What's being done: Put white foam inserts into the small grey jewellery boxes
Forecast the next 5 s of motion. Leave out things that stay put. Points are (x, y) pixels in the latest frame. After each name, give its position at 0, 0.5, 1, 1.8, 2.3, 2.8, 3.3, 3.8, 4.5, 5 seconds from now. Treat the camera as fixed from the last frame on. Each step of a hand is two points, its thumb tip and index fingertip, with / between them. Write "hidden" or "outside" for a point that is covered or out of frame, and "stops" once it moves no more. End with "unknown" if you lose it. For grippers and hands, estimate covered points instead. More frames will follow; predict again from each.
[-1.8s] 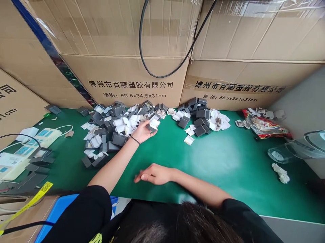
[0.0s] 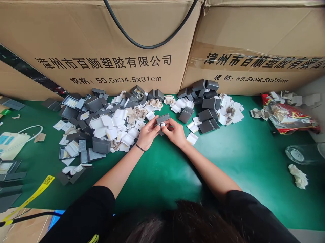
small grey jewellery box: (163, 123) (162, 123) (161, 123) (162, 123) (162, 123) (161, 124) (158, 124) stops
white foam insert: (162, 125) (162, 126) (160, 126) (160, 125) (160, 125) (159, 128) (157, 130) stops
right hand: (163, 127)/(163, 126) (162, 128)/(160, 126) (160, 128)/(158, 125) (162, 126)/(162, 124) (161, 128)/(160, 125) (159, 129)/(158, 127) (158, 130)/(155, 125) (158, 130)/(158, 127) (159, 130)/(158, 127) (159, 129)/(158, 130)

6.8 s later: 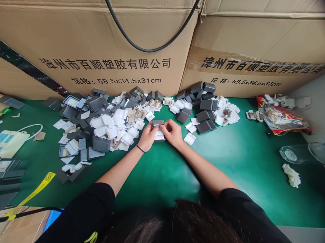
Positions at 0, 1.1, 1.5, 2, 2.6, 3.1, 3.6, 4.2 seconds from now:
small grey jewellery box: (158, 130) (156, 130) (152, 127) (153, 127) (152, 125) (154, 128) stops
white foam insert: (159, 135) (159, 138) (156, 130) (156, 129) (157, 126) (157, 134) stops
left hand: (160, 126)/(159, 124) (154, 129)/(154, 127) (151, 127)/(149, 125) (152, 128)/(150, 126) (152, 125)/(148, 124) (153, 128)/(150, 126) (152, 128)/(147, 127) (152, 127)/(147, 127)
right hand: (162, 126)/(165, 129) (159, 128)/(158, 124) (157, 132)/(155, 131) (156, 133)/(155, 133) (161, 128)/(158, 124) (158, 130)/(159, 130) (159, 130)/(158, 129) (152, 136)/(157, 130)

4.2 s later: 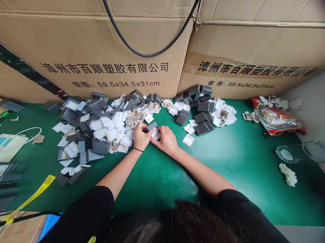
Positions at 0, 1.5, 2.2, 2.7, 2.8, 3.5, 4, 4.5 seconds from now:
small grey jewellery box: (153, 129) (162, 125) (163, 127) (163, 128) (163, 127) (171, 119) (190, 102) hidden
white foam insert: (156, 134) (163, 130) hidden hidden hidden hidden hidden hidden
left hand: (151, 129)/(146, 129) (158, 130)/(159, 121) (160, 134)/(159, 124) (160, 136)/(160, 125) (159, 136)/(159, 125) (168, 128)/(166, 116) (186, 107)/(187, 94) (157, 140)/(161, 131)
right hand: (151, 138)/(156, 131) (164, 123)/(165, 125) (161, 130)/(159, 128) (160, 131)/(158, 127) (160, 130)/(160, 127) (170, 124)/(169, 122) (201, 110)/(203, 96) (163, 102)/(158, 93)

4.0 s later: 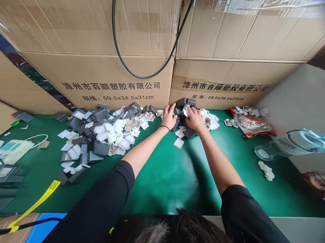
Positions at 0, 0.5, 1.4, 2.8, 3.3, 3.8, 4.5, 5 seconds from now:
small grey jewellery box: (149, 109) (149, 109) (144, 133) (137, 135) (143, 131) (136, 137) (140, 135) (139, 133)
white square pad with printed logo: hidden hidden hidden hidden (147, 143) (151, 156) stops
left hand: (176, 116)/(175, 105) (151, 144)/(155, 136) (133, 132)/(142, 131) (146, 145)/(146, 138) (146, 139)/(144, 130) (130, 132)/(138, 131) (134, 129)/(142, 130) (132, 128)/(141, 127)
right hand: (188, 118)/(189, 108) (156, 113)/(153, 105) (148, 132)/(144, 132) (152, 127)/(144, 133) (153, 128)/(146, 133) (153, 131)/(150, 132) (151, 123)/(151, 123) (148, 125)/(144, 124)

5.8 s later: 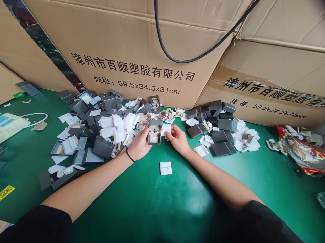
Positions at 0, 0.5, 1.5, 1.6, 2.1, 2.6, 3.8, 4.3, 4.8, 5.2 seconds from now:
small grey jewellery box: (155, 132) (154, 134) (159, 135) stops
white folded insert: (166, 129) (165, 132) (161, 134) (159, 135) (158, 135) stops
left hand: (148, 125)/(157, 125) (147, 126)/(156, 126) (154, 128)/(158, 126) (154, 129)/(158, 129) stops
right hand: (165, 132)/(167, 132) (167, 133)/(163, 132) (166, 136)/(163, 136) (163, 138)/(161, 136) (162, 136)/(160, 134) (161, 137)/(158, 133) (162, 133)/(163, 132) (163, 132)/(165, 134) (160, 134)/(161, 131) (158, 138)/(160, 132)

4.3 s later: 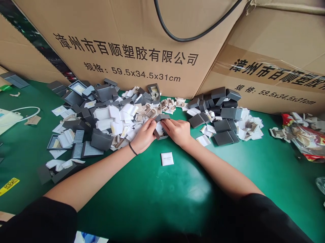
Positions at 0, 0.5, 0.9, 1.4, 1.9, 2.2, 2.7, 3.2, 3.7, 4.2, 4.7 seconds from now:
small grey jewellery box: (161, 127) (160, 125) (160, 126) (161, 126) (156, 126) (154, 126) (154, 127) (155, 127) (157, 128) (159, 131) (161, 131)
white square insert with beige back: (173, 122) (173, 122) (173, 122) (173, 122) (171, 124) (172, 124) (168, 122) (167, 122) (165, 124) (160, 128) (160, 129)
left hand: (157, 121)/(158, 122) (155, 119)/(157, 120) (156, 120)/(157, 120) (157, 120)/(157, 122) (150, 118)/(158, 120) (147, 119)/(158, 120) (149, 119)/(159, 120) (150, 120)/(158, 119) (152, 119)/(156, 121) (158, 123)/(156, 126) (159, 125)/(157, 124)
right hand: (163, 123)/(165, 125) (160, 125)/(160, 122) (158, 128)/(160, 123) (158, 128)/(162, 125) (176, 118)/(172, 115) (172, 123)/(170, 119) (171, 125)/(168, 123) (170, 124)/(171, 114) (172, 125)/(168, 121) (168, 129)/(162, 128) (167, 129)/(161, 128)

